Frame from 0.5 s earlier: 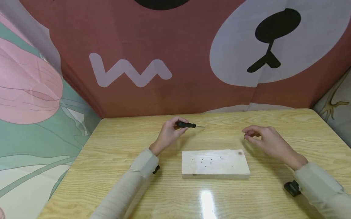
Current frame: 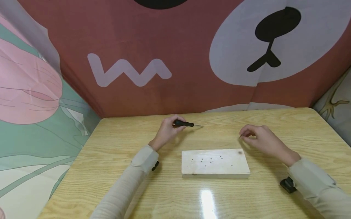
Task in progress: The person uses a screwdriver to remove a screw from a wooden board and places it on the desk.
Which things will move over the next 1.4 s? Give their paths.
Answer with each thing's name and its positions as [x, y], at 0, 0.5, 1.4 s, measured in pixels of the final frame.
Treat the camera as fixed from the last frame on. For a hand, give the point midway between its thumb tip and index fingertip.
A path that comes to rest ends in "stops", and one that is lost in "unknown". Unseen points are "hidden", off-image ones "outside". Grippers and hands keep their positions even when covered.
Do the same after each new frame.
small metal screw: [240, 137] [239, 139] [238, 145]
right hand: [243, 137] [242, 141] [243, 146]

